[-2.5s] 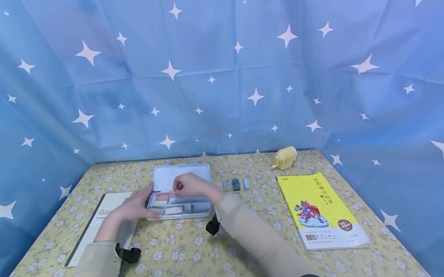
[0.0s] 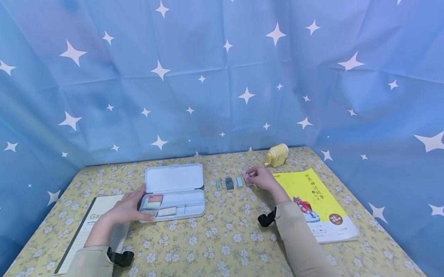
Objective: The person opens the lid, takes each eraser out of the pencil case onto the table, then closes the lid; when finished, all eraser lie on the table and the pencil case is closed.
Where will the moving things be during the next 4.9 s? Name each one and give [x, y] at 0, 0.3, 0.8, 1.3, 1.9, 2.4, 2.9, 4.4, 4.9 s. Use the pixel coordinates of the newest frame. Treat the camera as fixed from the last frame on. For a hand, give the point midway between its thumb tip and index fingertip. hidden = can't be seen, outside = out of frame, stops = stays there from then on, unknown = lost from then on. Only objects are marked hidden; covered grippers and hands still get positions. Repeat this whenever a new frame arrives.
long white eraser: [166, 212] [166, 212] [166, 212] [166, 212] [166, 212] [166, 212] [167, 211] [175, 201] [194, 198]
right hand: [252, 176] [252, 177] [252, 175] [219, 181] [178, 200] [173, 210] [172, 212] [180, 202] [198, 199]

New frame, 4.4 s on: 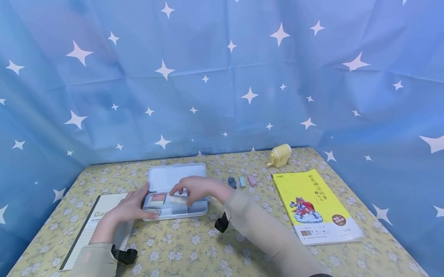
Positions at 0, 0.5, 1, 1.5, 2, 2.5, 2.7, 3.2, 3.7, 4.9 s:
long white eraser: [178, 200] [197, 198] [217, 189] [225, 192] [226, 196] [225, 201] stops
right hand: [183, 201] [201, 199] [220, 190] [229, 194] [230, 199] [228, 203] [228, 203] [227, 203] [226, 201] [163, 206]

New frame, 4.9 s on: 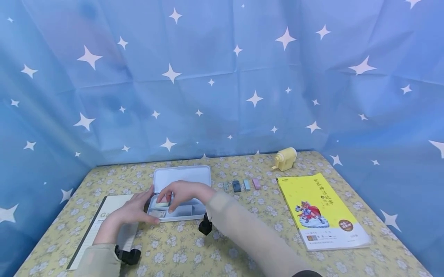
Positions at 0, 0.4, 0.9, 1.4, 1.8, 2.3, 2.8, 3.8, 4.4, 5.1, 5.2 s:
off-white eraser with printed sleeve: [159, 214] [159, 214] [159, 214] [158, 213] [158, 213] [161, 211] [175, 203] [211, 195] [228, 197] [240, 198] [240, 199]
right hand: [168, 208] [165, 210] [163, 215] [162, 215] [162, 216] [167, 213] [180, 205] [215, 197] [233, 199] [245, 201] [245, 202]

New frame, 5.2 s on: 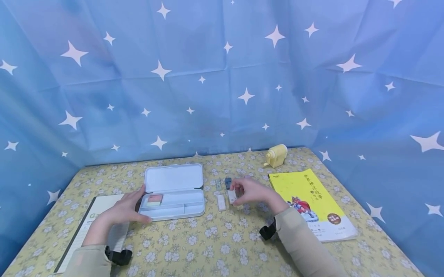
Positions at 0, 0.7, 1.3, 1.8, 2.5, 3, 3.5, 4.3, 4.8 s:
right hand: [237, 199] [237, 202] [237, 203] [232, 197] [180, 191] [163, 197] [157, 201] stops

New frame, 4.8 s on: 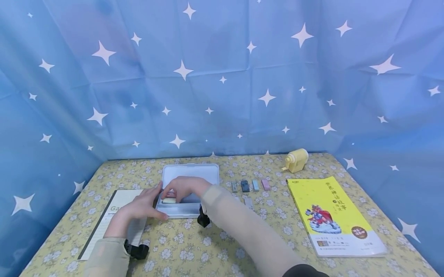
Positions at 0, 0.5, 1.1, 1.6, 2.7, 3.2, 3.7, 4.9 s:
pale green eraser: [169, 200] [176, 195] [194, 189] [226, 189] [261, 199] [260, 202] [261, 203] hidden
right hand: [175, 201] [181, 196] [198, 190] [231, 188] [266, 201] [265, 205] [265, 206] [212, 188]

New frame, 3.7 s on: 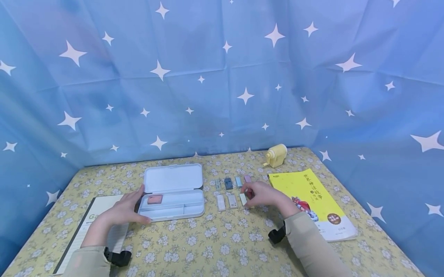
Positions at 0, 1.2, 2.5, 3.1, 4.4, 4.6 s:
salmon red eraser: [155, 199] [155, 199] [154, 199] [154, 199] [170, 195] [172, 194]
right hand: [248, 201] [195, 187] [157, 200] [159, 201] [170, 195] [172, 194]

